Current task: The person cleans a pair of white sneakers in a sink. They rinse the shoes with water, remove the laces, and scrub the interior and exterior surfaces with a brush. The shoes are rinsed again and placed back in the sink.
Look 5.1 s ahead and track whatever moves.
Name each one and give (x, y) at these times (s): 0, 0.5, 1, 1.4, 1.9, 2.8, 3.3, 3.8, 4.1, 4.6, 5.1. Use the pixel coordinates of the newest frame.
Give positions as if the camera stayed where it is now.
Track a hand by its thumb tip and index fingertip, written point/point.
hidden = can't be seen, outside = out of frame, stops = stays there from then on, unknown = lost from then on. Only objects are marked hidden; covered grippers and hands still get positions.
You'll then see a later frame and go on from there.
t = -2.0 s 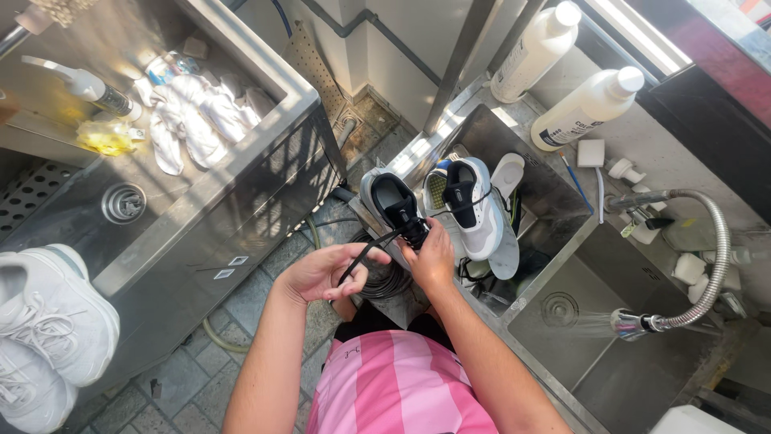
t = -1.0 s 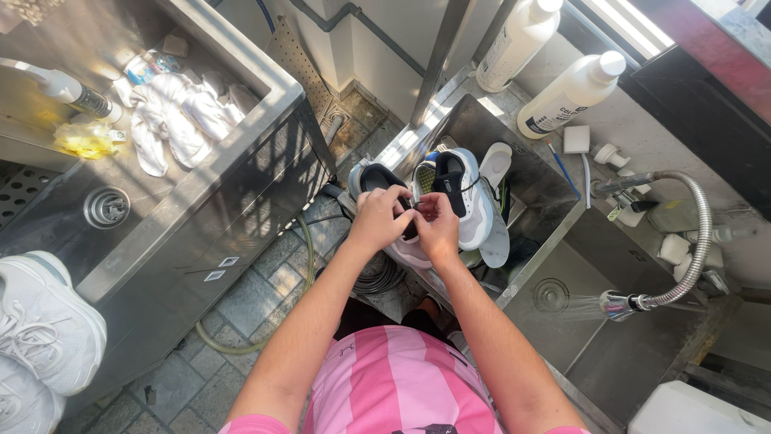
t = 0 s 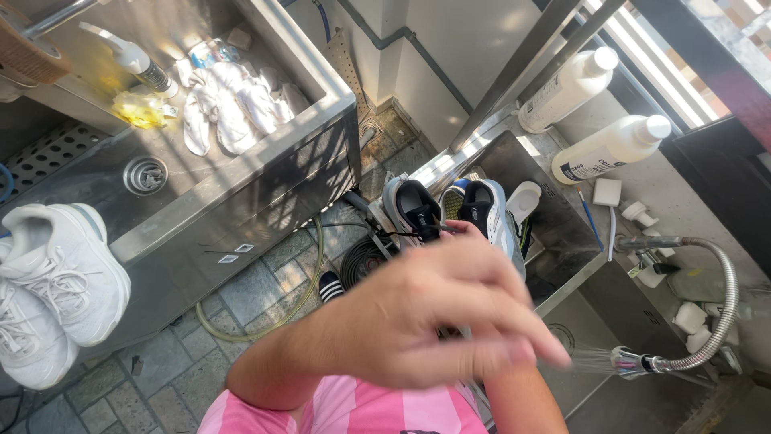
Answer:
white sneaker with black lining: (414, 219) (414, 219) (414, 219) (419, 233) stops
black shoelace: (428, 228) (424, 234) (426, 238) (444, 234) (407, 221) (434, 234) (442, 239) (444, 246) (436, 237) (460, 249) (439, 238)
left hand: (507, 316)/(501, 296) outside outside (436, 238)/(441, 217) (353, 189)/(377, 202) (424, 219)/(421, 205) (419, 216)/(417, 207) (417, 218)/(419, 206) (418, 218)/(421, 207) (420, 220)/(424, 218) (435, 222)/(427, 211)
right hand: (443, 233)/(443, 225) (435, 236)/(439, 227) (436, 235)/(438, 227) (437, 236)/(438, 224) (443, 233)/(443, 222) (447, 233)/(447, 228) (468, 241)/(464, 245) (480, 259)/(477, 262) (449, 232)/(455, 228) (489, 268)/(494, 272) (451, 226)/(456, 224)

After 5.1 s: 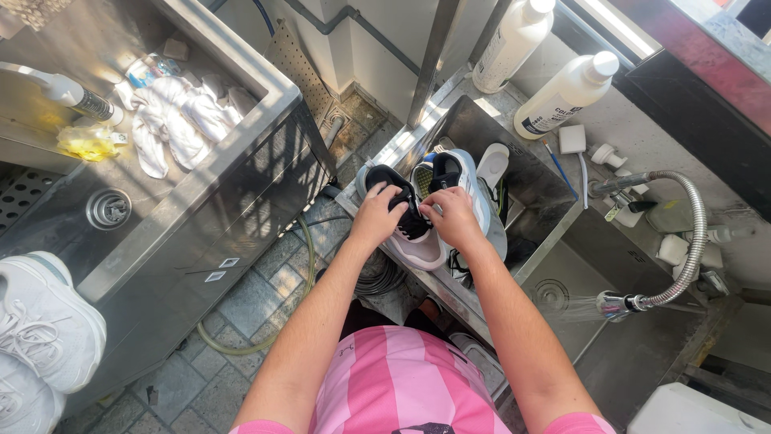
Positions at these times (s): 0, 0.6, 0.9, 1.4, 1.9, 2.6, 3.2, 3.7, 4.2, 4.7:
white sneaker with black lining: (402, 217) (407, 212) (410, 213) (405, 212) (394, 209) (401, 211) (374, 201) (381, 206) (375, 199) (384, 208)
black shoelace: (414, 219) (436, 221) (422, 217) (445, 220) (411, 218) (418, 224) (379, 205) (433, 225) (389, 209) (398, 219)
left hand: (407, 204)/(399, 194) (398, 201)/(400, 186) (405, 201)/(406, 186) (401, 199)/(395, 186) (396, 208)/(386, 190) (399, 209)/(389, 194) (375, 202)/(365, 187) stops
right hand: (425, 205)/(429, 202) (508, 209)/(511, 208) (430, 206)/(433, 198) (489, 205)/(500, 192) (411, 235)/(410, 229) (419, 245)/(417, 242) (384, 218)/(386, 211) (479, 249)/(480, 249) (383, 228)/(384, 213) (415, 265)/(407, 255)

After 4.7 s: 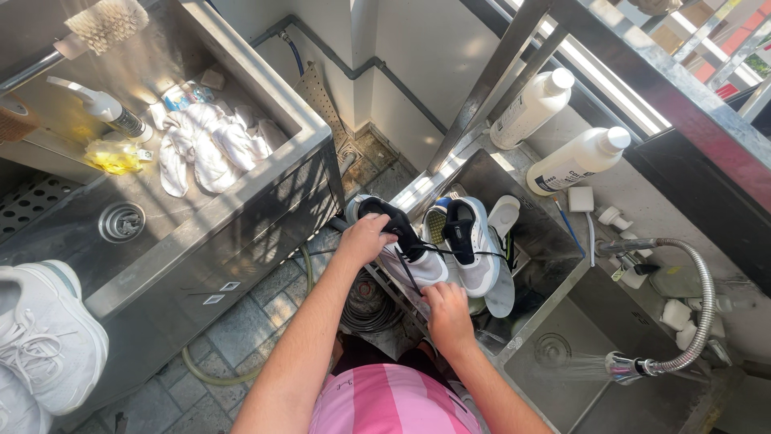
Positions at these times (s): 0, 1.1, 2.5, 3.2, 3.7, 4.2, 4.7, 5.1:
black shoelace: (416, 256) (444, 251) (415, 250) (414, 243) (430, 256) (449, 256) (431, 244) (458, 268)
left hand: (396, 238)/(388, 225) (404, 246)/(412, 218) (405, 259)/(410, 229) (397, 257)/(412, 221) (397, 259)/(409, 221) (396, 257)/(408, 220) (397, 258)/(410, 220) (399, 250)/(402, 236)
right hand: (429, 302)/(423, 291) (458, 295)/(463, 300) (422, 241)/(425, 239) (423, 236)/(429, 234) (454, 249)/(459, 242) (531, 272)/(528, 272) (453, 240)/(454, 238) (553, 278)/(573, 274)

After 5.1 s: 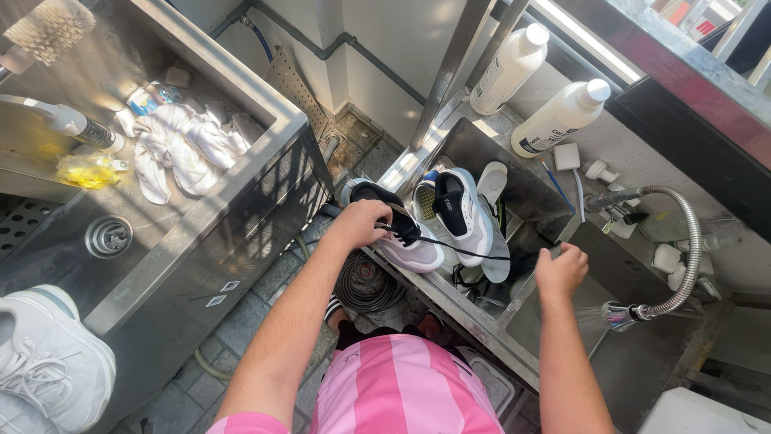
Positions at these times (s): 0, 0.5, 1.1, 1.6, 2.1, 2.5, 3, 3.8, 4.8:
white sneaker with black lining: (395, 225) (380, 221) (379, 230) (373, 230) (368, 233) (372, 233) (374, 233) (374, 227) (381, 220)
black shoelace: (448, 246) (379, 221) (405, 243) (398, 251) (399, 256) (402, 261) (416, 267) (425, 261) (405, 243)
left hand: (387, 236)/(388, 221) (364, 167)/(360, 186) (382, 231)/(373, 220) (373, 231)/(365, 217) (371, 228)/(368, 217) (372, 227)/(367, 216) (371, 226)/(367, 217) (372, 225)/(366, 215) (377, 222)/(371, 211)
right hand: (542, 246)/(562, 240) (398, 238)/(398, 229) (417, 255)/(410, 250) (403, 275)/(401, 271) (404, 281)/(405, 262) (418, 304)/(415, 298) (433, 319)/(435, 307) (466, 319)/(464, 316) (421, 272)/(422, 268)

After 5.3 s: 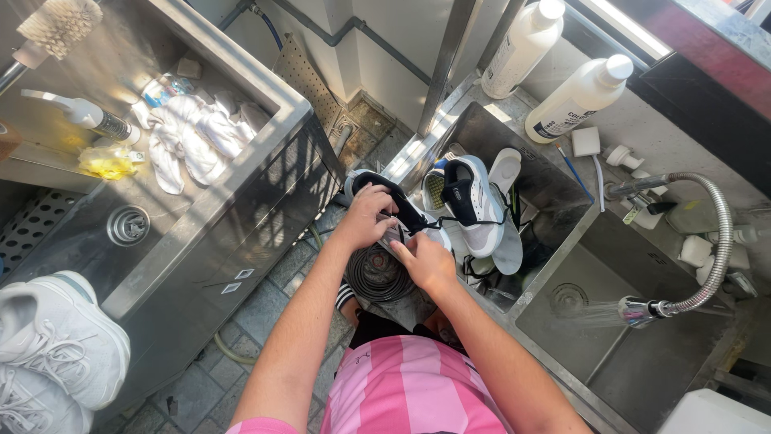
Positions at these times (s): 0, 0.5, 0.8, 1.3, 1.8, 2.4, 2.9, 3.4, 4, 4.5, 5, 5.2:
white sneaker with black lining: (398, 215) (398, 217) (397, 215) (398, 215) (388, 222) (382, 224) (381, 228) (386, 229) stops
black shoelace: (428, 224) (433, 224) (457, 227) (454, 219) (378, 170) (391, 189) (389, 191) (399, 248) (413, 255) (426, 271) (402, 228) (418, 242)
left hand: (394, 223)/(389, 213) (397, 222)/(395, 212) (424, 233)/(420, 211) (404, 226)/(404, 219) (338, 176)/(318, 167) (397, 263)/(395, 229) (395, 264)/(397, 220) (392, 256)/(396, 216) (394, 263)/(395, 216) stops
right hand: (392, 248)/(412, 251) (413, 285)/(423, 291) (524, 220)/(534, 211) (429, 244)/(453, 220) (417, 246)/(407, 230) (415, 251)/(410, 245) (408, 235)/(416, 235) (415, 254)/(419, 260) (426, 266)/(435, 268) (450, 289)/(457, 288) (410, 236)/(420, 222) (433, 242)/(437, 242)

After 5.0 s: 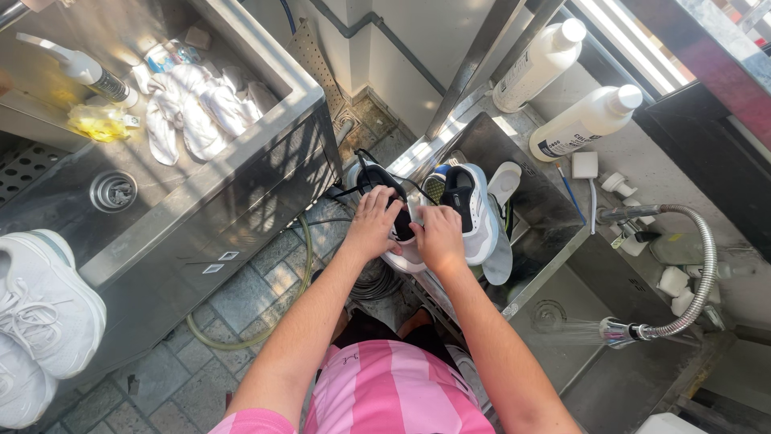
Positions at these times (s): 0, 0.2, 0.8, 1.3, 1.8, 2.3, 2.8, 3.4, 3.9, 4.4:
white sneaker with black lining: (392, 218) (394, 217) (394, 214) (382, 209) (385, 213) (389, 212) (382, 215) (389, 209) (380, 203) (384, 206)
black shoelace: (407, 217) (420, 233) (451, 246) (431, 235) (415, 216) (409, 240) (424, 257) (407, 239) (390, 233) (400, 235)
left hand: (397, 251)/(401, 204) (399, 252)/(402, 205) (395, 240)/(393, 219) (391, 224)/(378, 211) (394, 222)/(385, 208) (395, 222)/(387, 207) (391, 217)/(381, 203) (393, 215)/(382, 201) (391, 211)/(382, 198) (388, 208)/(376, 196)
right hand: (415, 226)/(425, 213) (435, 235)/(439, 236) (503, 252)/(517, 247) (399, 243)/(397, 238) (393, 249)/(398, 245) (399, 249)/(422, 237) (439, 287)/(443, 284) (417, 282)/(421, 279) (400, 252)/(415, 237) (397, 265)/(397, 260)

